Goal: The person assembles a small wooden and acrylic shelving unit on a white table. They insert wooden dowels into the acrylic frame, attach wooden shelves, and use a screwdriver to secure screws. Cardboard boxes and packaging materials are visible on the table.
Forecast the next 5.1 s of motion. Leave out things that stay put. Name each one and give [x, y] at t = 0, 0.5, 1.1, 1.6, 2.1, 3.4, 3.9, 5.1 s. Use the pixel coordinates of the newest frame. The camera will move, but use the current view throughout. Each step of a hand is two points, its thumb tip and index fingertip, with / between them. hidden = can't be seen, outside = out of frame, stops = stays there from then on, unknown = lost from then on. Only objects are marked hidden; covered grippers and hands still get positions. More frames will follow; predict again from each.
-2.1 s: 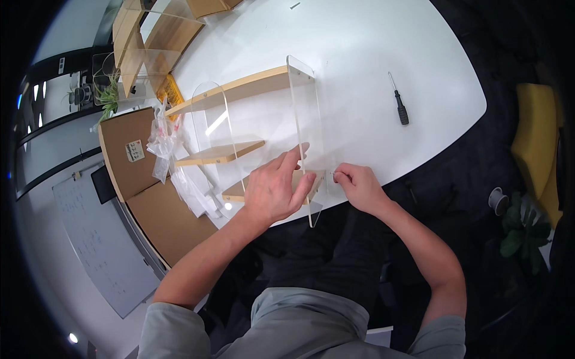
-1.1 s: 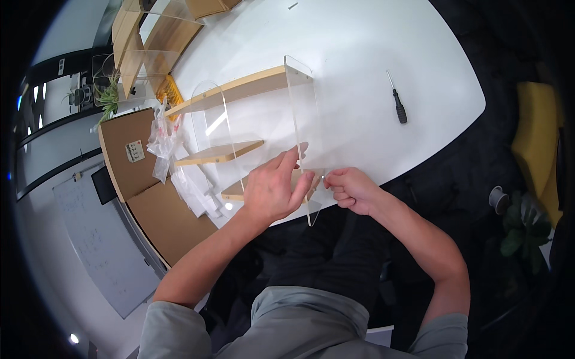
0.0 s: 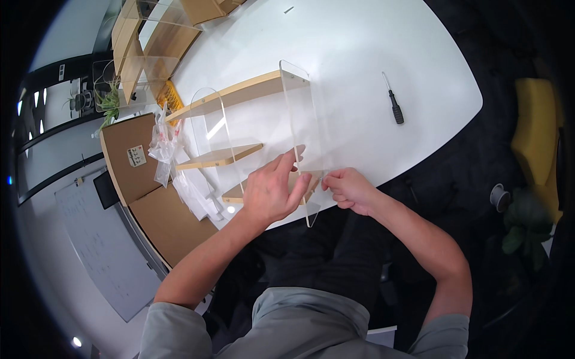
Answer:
small metal hex key: [325, 178] [324, 178] [326, 176] [319, 190] [317, 190] [316, 191] [326, 188] [322, 186]
right hand: [325, 179]/[325, 187] [328, 180]/[325, 179] [325, 180]/[326, 187] [324, 192]/[322, 191] [325, 191]/[325, 192] [319, 192]/[319, 196] [327, 192]/[328, 191] [325, 190]/[326, 190]

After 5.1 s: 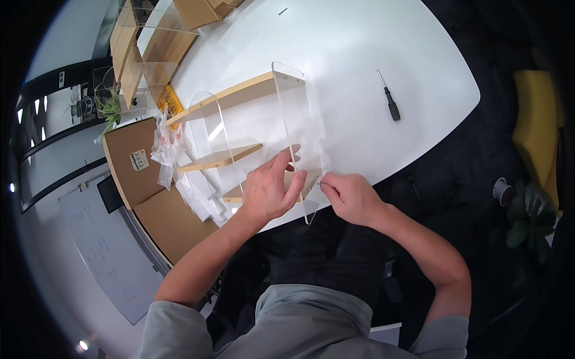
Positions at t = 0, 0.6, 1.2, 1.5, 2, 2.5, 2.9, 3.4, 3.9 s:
right hand: [324, 188]/[325, 188] [326, 191]/[327, 191] [314, 190]/[318, 198] [315, 186]/[317, 195] [324, 190]/[323, 189] stops

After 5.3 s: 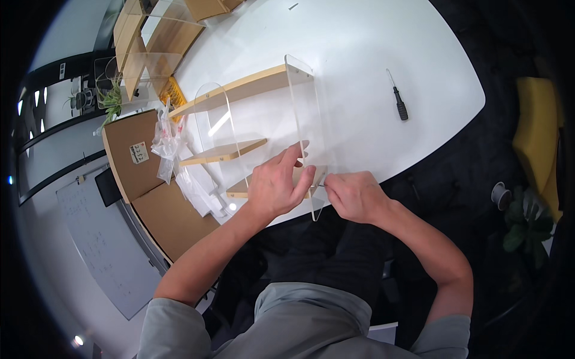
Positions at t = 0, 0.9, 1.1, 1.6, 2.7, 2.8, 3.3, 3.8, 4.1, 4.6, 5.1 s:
right hand: [331, 188]/[334, 188] [331, 182]/[330, 186] [329, 186]/[329, 186] [322, 186]/[324, 189] [331, 187]/[327, 185] [326, 186]/[326, 186] [327, 186]/[324, 186] [327, 188]/[326, 185] [329, 188]/[328, 186] [326, 186]/[327, 188] [343, 173]/[340, 179]

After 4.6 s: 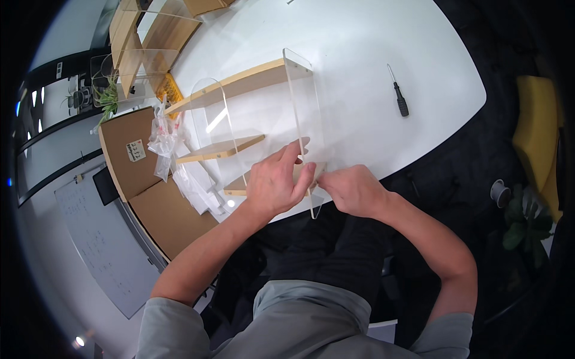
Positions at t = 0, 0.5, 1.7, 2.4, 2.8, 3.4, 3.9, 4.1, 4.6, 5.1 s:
wood and clear acrylic shelving unit: [256, 136] [256, 136] [256, 136] [256, 136] [256, 135] [256, 136] [257, 135] [257, 136] [258, 138] [274, 160]
small metal hex key: [318, 182] hidden [326, 171] [324, 170] [323, 169] [324, 165] [331, 168] [343, 165] [342, 181] [337, 207]
left hand: [306, 163]/[302, 142] [305, 163]/[301, 143] [303, 163]/[300, 143] [304, 163]/[301, 143] [304, 163]/[302, 144] [307, 165]/[301, 144] [307, 165]/[306, 170] [306, 170]/[303, 173] [306, 181]/[303, 188] [319, 216]/[312, 212]
right hand: [325, 183]/[326, 185] [342, 170]/[339, 176] [329, 172]/[329, 181] [338, 173]/[335, 171] [335, 175]/[332, 171] [324, 171]/[327, 178] [334, 169]/[335, 169] [343, 166]/[345, 166] [343, 181]/[345, 181] [340, 207]/[342, 208]

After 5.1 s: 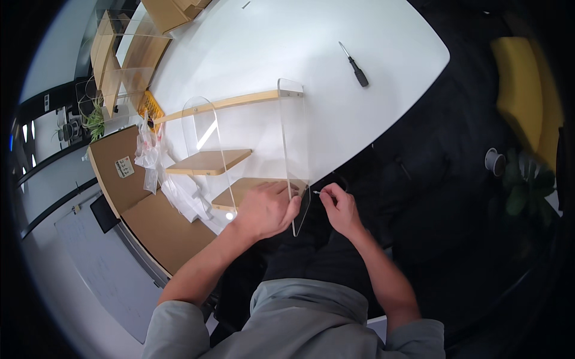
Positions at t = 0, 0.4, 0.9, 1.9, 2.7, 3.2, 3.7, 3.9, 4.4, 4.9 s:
small metal hex key: [319, 193] [317, 185] [310, 184] [309, 186] [305, 182] [310, 193] [300, 198] stops
left hand: [297, 201]/[290, 199] [298, 211]/[274, 193] [289, 211]/[269, 191] [288, 207]/[267, 191] [289, 208]/[266, 194] [287, 207]/[269, 189] [288, 207]/[268, 188] [289, 208]/[268, 190] stops
right hand: [322, 193]/[324, 194] [321, 183]/[324, 183] [315, 186]/[317, 186] [313, 187]/[314, 187] [307, 183]/[305, 183] [310, 195]/[314, 194] [306, 199]/[309, 199] [308, 199]/[310, 200] [304, 200]/[307, 201] [302, 198]/[302, 197]

